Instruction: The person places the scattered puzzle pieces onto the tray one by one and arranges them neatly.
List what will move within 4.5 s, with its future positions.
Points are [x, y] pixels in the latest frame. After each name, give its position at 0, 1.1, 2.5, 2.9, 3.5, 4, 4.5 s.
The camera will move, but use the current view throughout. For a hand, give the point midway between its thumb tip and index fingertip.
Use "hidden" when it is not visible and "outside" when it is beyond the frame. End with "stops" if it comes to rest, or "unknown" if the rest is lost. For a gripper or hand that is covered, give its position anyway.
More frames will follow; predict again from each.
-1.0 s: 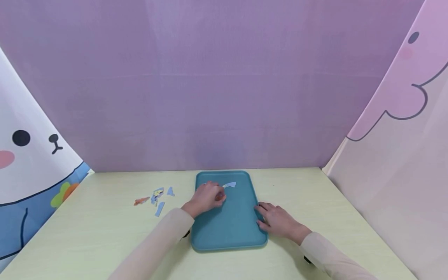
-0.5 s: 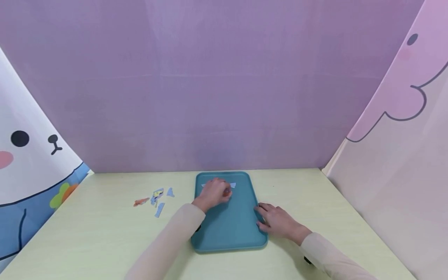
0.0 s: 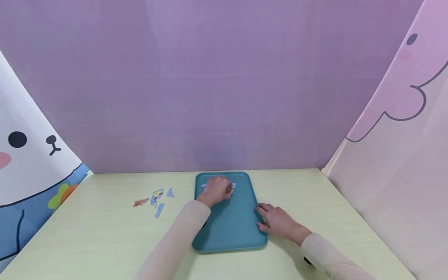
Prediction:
left hand: [229, 192] [229, 194] [231, 191] [222, 195] [207, 197] [195, 203] [180, 208]

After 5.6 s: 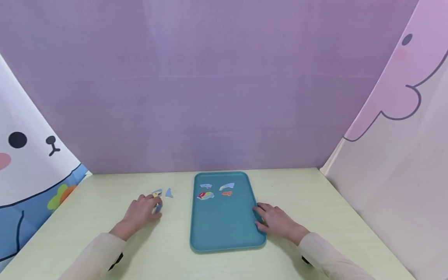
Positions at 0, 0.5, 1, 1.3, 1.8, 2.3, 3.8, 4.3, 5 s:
light blue strip puzzle piece: [158, 209] [159, 208] [161, 208] [161, 208] [163, 207] [164, 208] [183, 208] [197, 209] [209, 207]
left hand: [158, 211] [158, 210] [160, 209] [161, 208] [162, 207] [162, 208] [185, 208] [198, 209] [210, 207]

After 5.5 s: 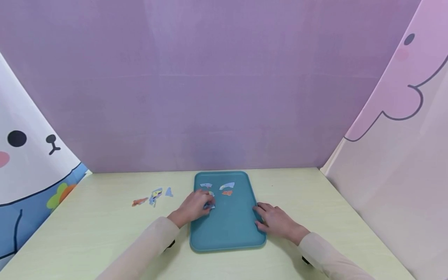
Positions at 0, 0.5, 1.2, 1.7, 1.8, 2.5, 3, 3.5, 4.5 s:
left hand: [210, 207] [210, 207] [201, 201] [187, 195] [184, 194] [171, 193] stops

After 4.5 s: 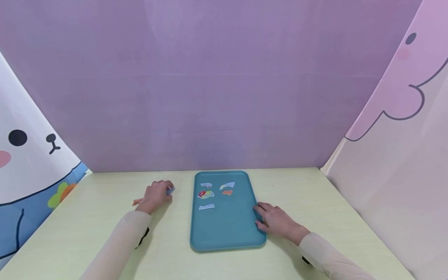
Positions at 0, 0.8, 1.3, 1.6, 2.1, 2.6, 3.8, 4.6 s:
light blue triangular puzzle piece: [170, 191] [177, 194] [185, 195] [195, 197] [208, 202] [220, 204] [228, 202] [228, 202]
left hand: [169, 192] [175, 196] [184, 197] [192, 200] [205, 206] [218, 207] [226, 204] [226, 203]

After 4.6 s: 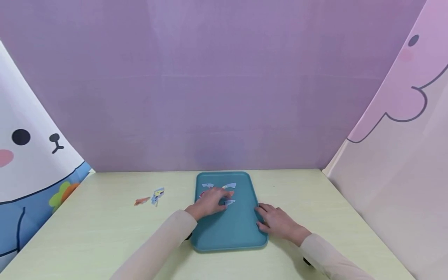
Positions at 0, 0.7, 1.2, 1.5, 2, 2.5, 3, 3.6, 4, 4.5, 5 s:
large blue and yellow puzzle piece: [158, 195] [158, 195] [158, 195] [158, 195] [158, 195] [158, 195] [159, 192] [159, 192] [161, 192] [169, 194] [180, 198]
left hand: [227, 204] [211, 203] [193, 200] [182, 197] [164, 193] [159, 194] [158, 193] [158, 193] [160, 192] [168, 194] [178, 200]

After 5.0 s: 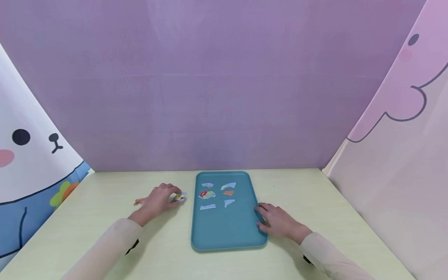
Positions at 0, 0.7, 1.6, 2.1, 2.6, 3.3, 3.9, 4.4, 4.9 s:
large blue and yellow puzzle piece: [179, 198] [198, 205] [214, 217] [213, 220] stops
left hand: [178, 199] [197, 208] [212, 219] [212, 222] [212, 221] [211, 219] [195, 213] [178, 205] [158, 198]

